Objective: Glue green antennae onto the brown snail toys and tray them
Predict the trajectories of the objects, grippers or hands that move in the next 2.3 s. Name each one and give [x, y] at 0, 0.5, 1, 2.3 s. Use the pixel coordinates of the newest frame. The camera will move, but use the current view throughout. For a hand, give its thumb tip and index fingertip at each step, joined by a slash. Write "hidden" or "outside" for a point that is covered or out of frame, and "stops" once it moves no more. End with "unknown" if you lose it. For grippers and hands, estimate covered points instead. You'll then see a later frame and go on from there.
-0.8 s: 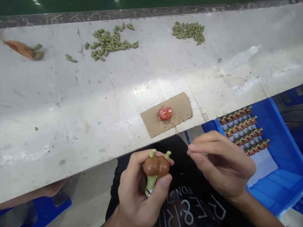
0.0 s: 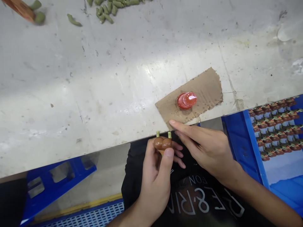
brown and green snail toy: [163, 144] [166, 139] stops
left hand: [171, 142]/[175, 147] [175, 137]/[175, 143] [174, 136]/[176, 142] [176, 134]/[177, 144]

